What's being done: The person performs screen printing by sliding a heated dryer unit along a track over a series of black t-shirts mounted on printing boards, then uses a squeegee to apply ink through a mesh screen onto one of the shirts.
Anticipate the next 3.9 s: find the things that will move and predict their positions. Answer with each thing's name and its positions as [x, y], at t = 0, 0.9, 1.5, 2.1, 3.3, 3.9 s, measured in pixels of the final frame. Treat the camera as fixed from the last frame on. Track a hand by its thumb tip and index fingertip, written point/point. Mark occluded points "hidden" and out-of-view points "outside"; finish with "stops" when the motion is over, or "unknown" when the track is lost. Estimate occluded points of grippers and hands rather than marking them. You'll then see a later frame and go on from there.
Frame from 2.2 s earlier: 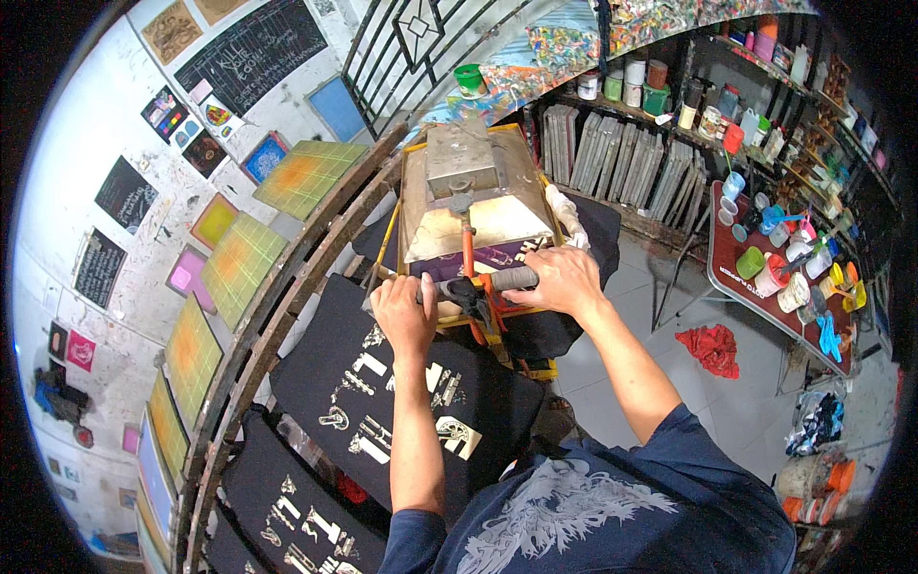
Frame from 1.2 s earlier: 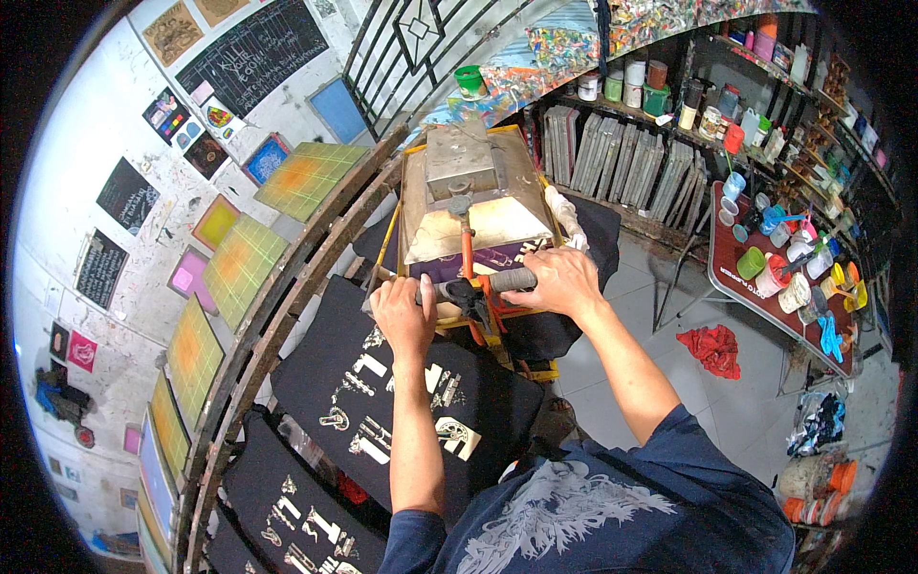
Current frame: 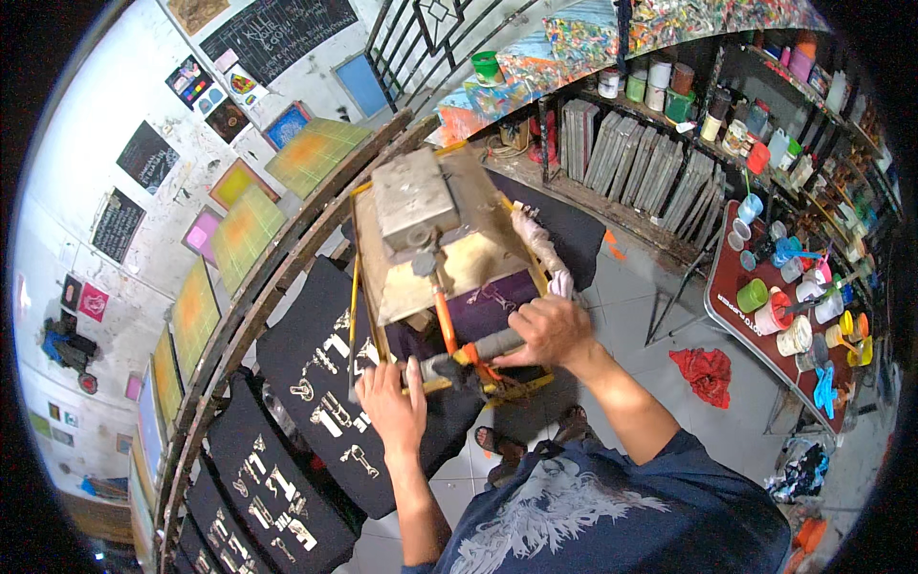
metal dryer unit with yellow frame: [438, 263] [465, 252] [445, 251] [452, 265] [457, 260] [456, 255]
left hand: [413, 361]/[405, 372] [517, 365]/[483, 368] [499, 361]/[473, 389] [440, 368]/[455, 387] [435, 380]/[455, 398] [431, 386]/[453, 400]
right hand: [496, 359]/[530, 329] [552, 307]/[570, 259] [560, 303]/[579, 261] [556, 298]/[566, 257] [558, 300]/[568, 261] [557, 302]/[572, 265]

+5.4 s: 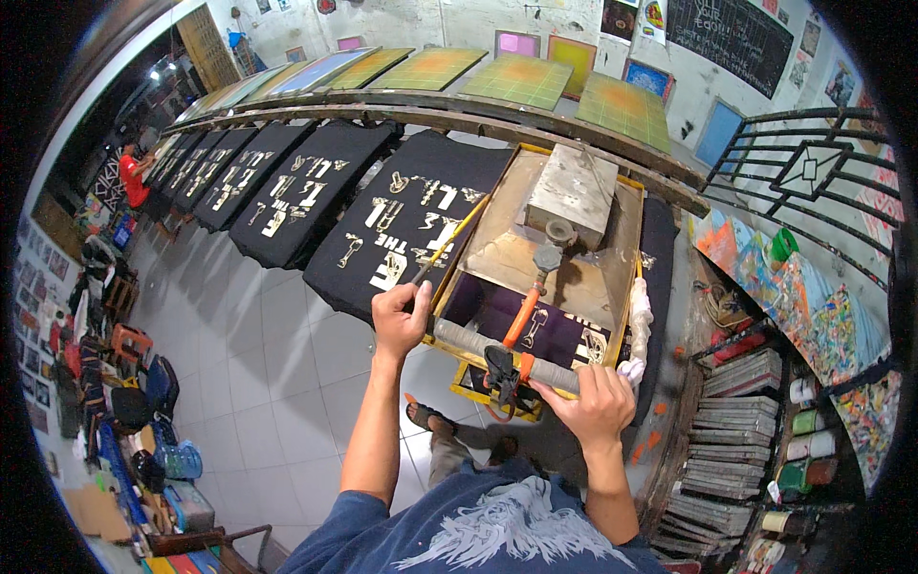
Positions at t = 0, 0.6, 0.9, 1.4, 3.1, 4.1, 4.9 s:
metal dryer unit with yellow frame: [545, 264] [546, 266] [546, 264] [546, 264] [564, 263] [567, 345] [597, 373]
left hand: [426, 284]/[418, 306] [427, 282]/[421, 306] [426, 283]/[418, 306] [426, 281]/[421, 306] [414, 277]/[410, 305] [486, 424]/[465, 430] [527, 478]/[503, 478]
right hand: [537, 382]/[579, 378] [539, 384]/[580, 380] [536, 382]/[579, 382] [538, 382]/[580, 380] [533, 381]/[575, 388] [628, 449]/[632, 464] [647, 508]/[650, 519]

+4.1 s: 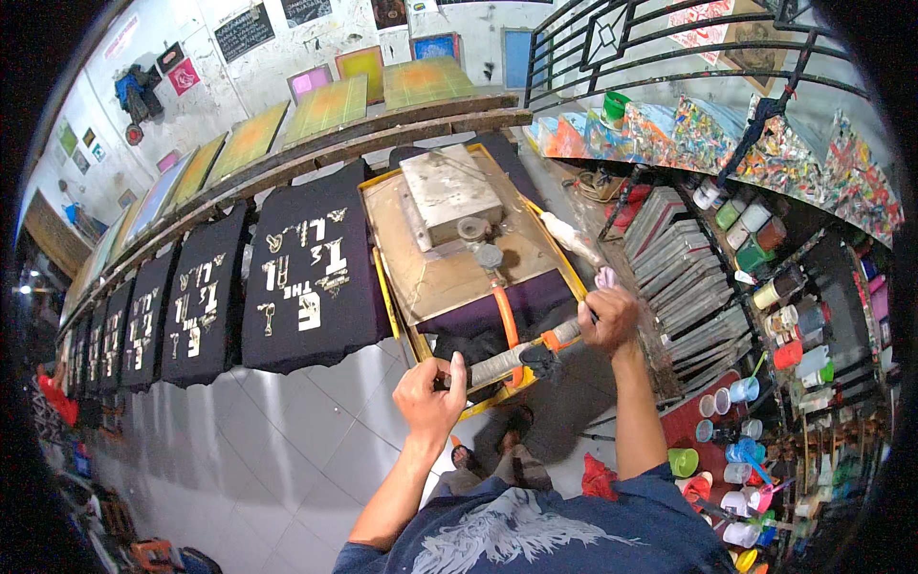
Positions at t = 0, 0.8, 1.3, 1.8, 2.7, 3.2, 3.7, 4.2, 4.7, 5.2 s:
metal dryer unit with yellow frame: [473, 258] [511, 265] [533, 263] [531, 258] [539, 259] stops
left hand: [457, 357]/[446, 374] [521, 372]/[504, 388] [586, 389]/[558, 385] [585, 387]/[556, 385] [554, 371]/[548, 382] stops
right hand: [581, 303]/[595, 312] [637, 336]/[648, 344] [665, 311]/[672, 319] [663, 316]/[667, 321] stops

